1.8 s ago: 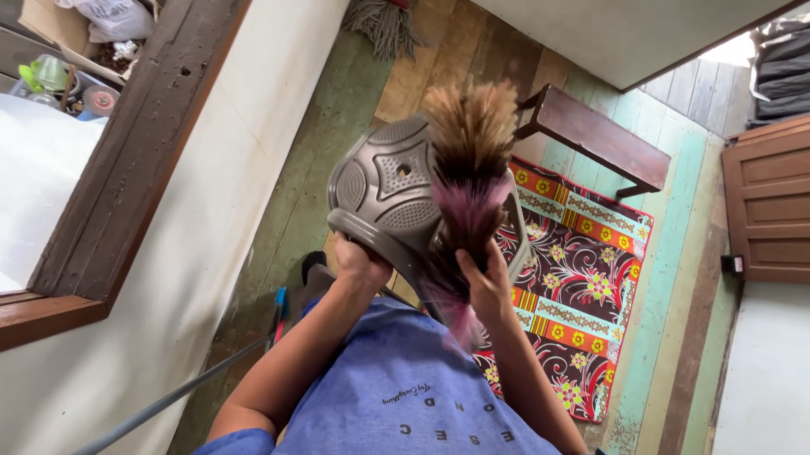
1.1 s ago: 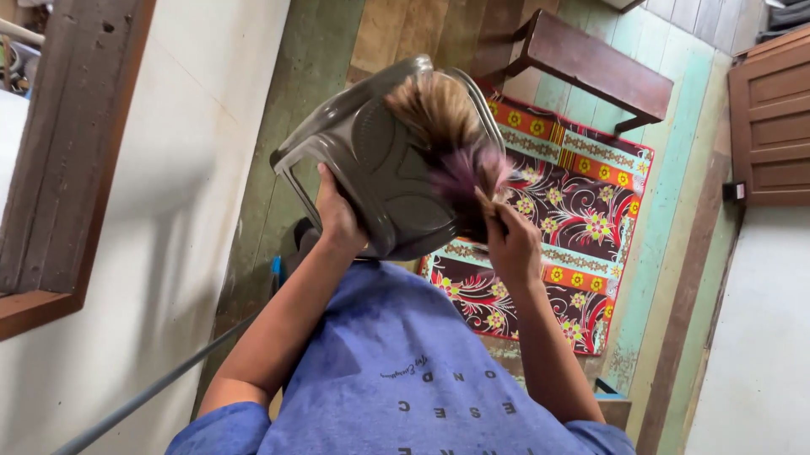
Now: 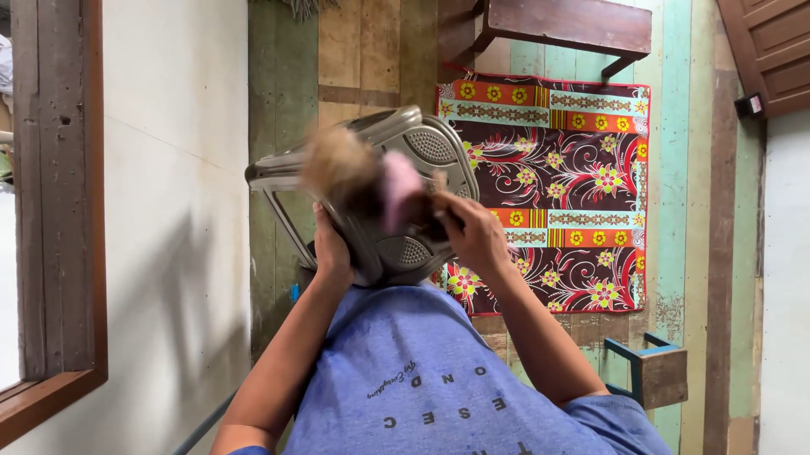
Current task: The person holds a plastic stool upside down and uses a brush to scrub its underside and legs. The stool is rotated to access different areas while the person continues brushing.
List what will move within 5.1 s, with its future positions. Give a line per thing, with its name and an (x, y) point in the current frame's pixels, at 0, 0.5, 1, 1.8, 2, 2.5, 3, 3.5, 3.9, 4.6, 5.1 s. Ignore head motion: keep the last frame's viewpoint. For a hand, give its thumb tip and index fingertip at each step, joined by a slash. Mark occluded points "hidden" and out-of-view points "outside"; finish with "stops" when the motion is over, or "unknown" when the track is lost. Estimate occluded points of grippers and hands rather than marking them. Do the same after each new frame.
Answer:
gray-brown plastic stool: (373, 197) (362, 203) (356, 201) (348, 197) stops
brown and pink feather duster: (390, 190) (383, 177) (373, 191) (352, 230) (405, 175) (370, 222) (407, 169) (371, 236) (380, 196) (388, 197) (399, 180)
left hand: (317, 200)/(342, 204) (310, 204)/(343, 210) (302, 211)/(330, 215) (301, 206)/(326, 203) (293, 200)/(314, 193) (292, 196)/(323, 198) stops
right hand: (437, 215)/(435, 194) (435, 220)/(429, 199) (432, 219)/(425, 199) (411, 257)/(397, 235) (430, 229)/(426, 211) (419, 246)/(407, 225) (429, 222)/(428, 207) (423, 254)/(411, 235) (419, 230)/(416, 218) (433, 225)/(432, 211) (429, 225)/(425, 215)

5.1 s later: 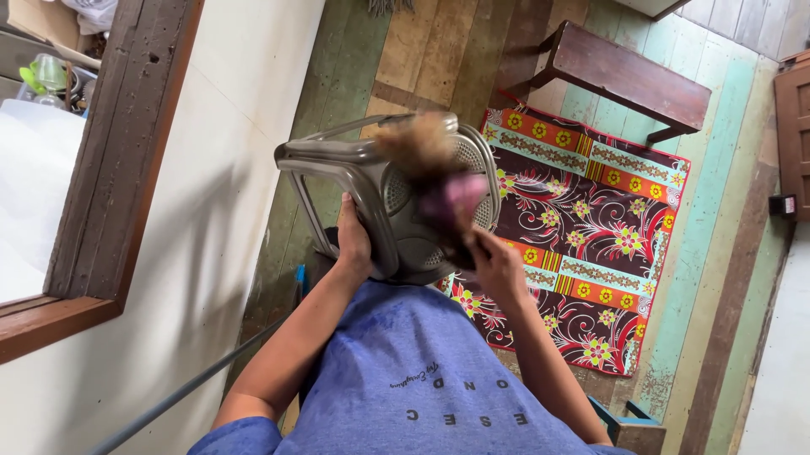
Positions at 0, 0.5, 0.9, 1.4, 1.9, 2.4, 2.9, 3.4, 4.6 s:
gray-brown plastic stool: (390, 198) (389, 199) (389, 201) (390, 191) (389, 199) (396, 191) (392, 195) (395, 189) (413, 198)
brown and pink feather duster: (448, 192) (434, 198) (447, 179) (411, 228) (456, 189) (409, 213) (453, 179) (402, 207) (481, 201)
left hand: (346, 187)/(365, 192) (345, 192)/(370, 196) (345, 193)/(370, 199) (361, 188)/(376, 195) (347, 189)/(368, 193) (341, 187)/(367, 197) (339, 180)/(364, 189) (337, 180)/(367, 194) (368, 177)/(386, 185)
right hand: (466, 243)/(464, 232) (468, 248)/(463, 226) (467, 233)/(467, 212) (452, 257)/(447, 236) (472, 250)/(473, 220) (452, 255)/(448, 231) (471, 236)/(474, 214) (444, 256)/(439, 236) (491, 255)/(491, 245)

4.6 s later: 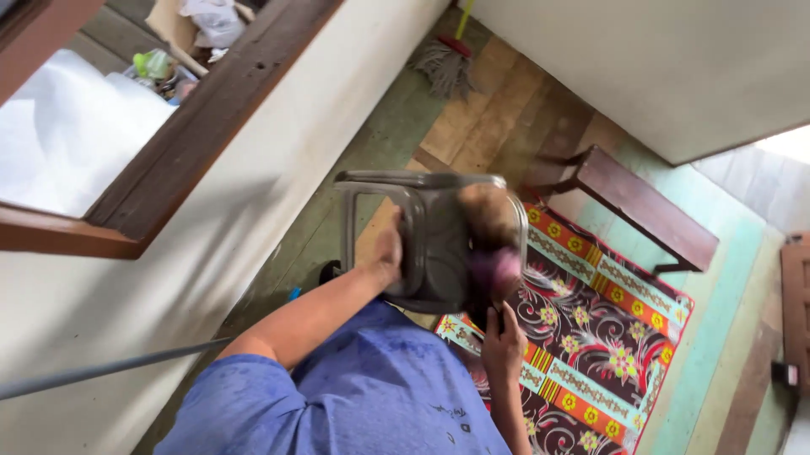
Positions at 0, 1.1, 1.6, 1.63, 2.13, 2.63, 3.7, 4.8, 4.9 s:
gray-brown plastic stool: (430, 238) (423, 322) (406, 322) (405, 323) (351, 355) (384, 396) outside outside outside
brown and pink feather duster: (491, 259) (476, 349) (448, 372) (442, 375) (404, 421) outside hidden outside outside
left hand: (397, 205)/(409, 220) (421, 312)/(417, 311) (406, 326)/(407, 317) (400, 332)/(405, 321) (365, 412)/(347, 410) outside outside outside/(417, 445) outside
right hand: (488, 312)/(490, 303) (506, 391)/(508, 374) (487, 426)/(490, 405) (483, 426)/(486, 406) outside outside unknown

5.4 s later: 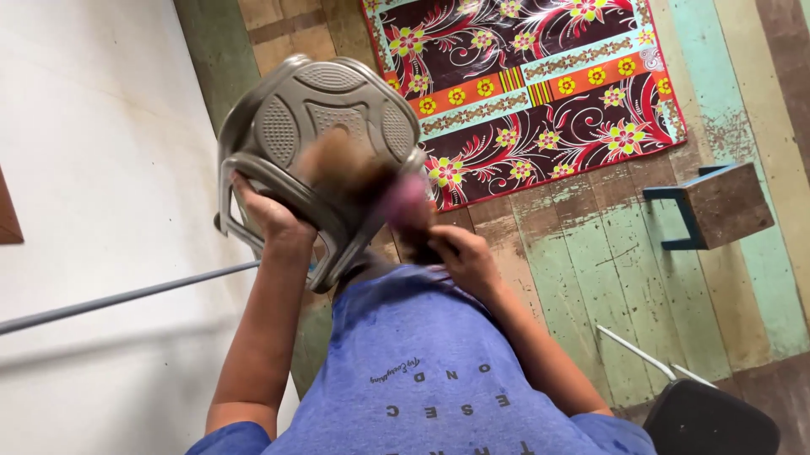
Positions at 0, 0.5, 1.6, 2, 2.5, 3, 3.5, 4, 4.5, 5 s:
gray-brown plastic stool: (319, 164) (308, 158) (307, 212) (309, 207) (313, 197) (308, 202) (315, 199) (320, 202) (314, 198) (313, 200)
brown and pink feather duster: (386, 192) (409, 176) (395, 170) (396, 175) (374, 238) (403, 169) (373, 208) (371, 205) (363, 229) (399, 156)
left hand: (217, 142)/(263, 147) (201, 152)/(251, 134) (252, 204)/(287, 196) (261, 199)/(296, 193) (264, 192)/(300, 188) (265, 194)/(299, 188) (264, 194)/(305, 187) (270, 205)/(307, 192) (266, 194)/(307, 185) (283, 188)/(317, 187)
right hand: (432, 238)/(429, 231) (433, 228)/(426, 220) (423, 216)/(421, 209) (424, 222)/(419, 213) (419, 230)/(415, 218) (431, 213)/(426, 201) (423, 233)/(419, 218) (416, 237)/(406, 222) (419, 242)/(407, 225) (431, 198)/(425, 184)

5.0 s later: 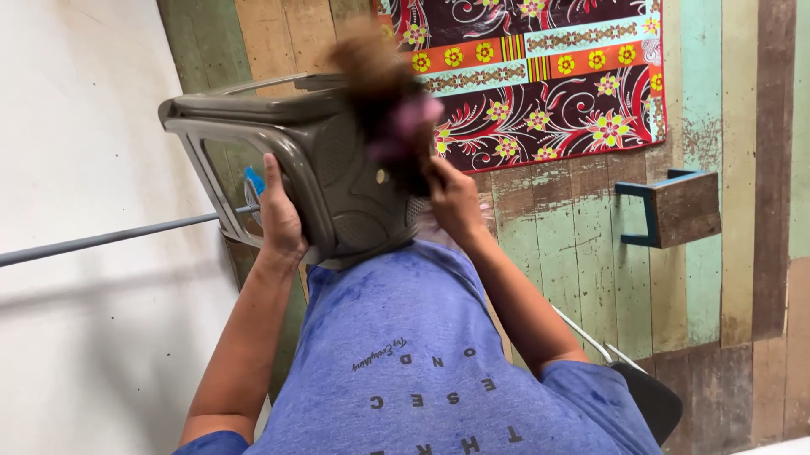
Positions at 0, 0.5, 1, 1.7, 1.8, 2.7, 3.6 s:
gray-brown plastic stool: (301, 167) (315, 138) (339, 109) (374, 108) (388, 114) (420, 137) (244, 134)
brown and pink feather duster: (399, 124) (462, 102) (486, 89) (456, 109) (439, 112) (434, 132) (346, 24)
left hand: (269, 151)/(306, 152) (217, 159)/(275, 155) (205, 178)/(272, 165) (217, 150)/(233, 155) (234, 137)/(231, 139) (391, 72)/(377, 110) (291, 191)/(275, 226)
right hand: (427, 175)/(424, 159) (457, 140)/(448, 140) (479, 143)/(470, 137) (435, 179)/(431, 159) (423, 180)/(424, 154) (427, 195)/(435, 176) (394, 89)/(382, 80)

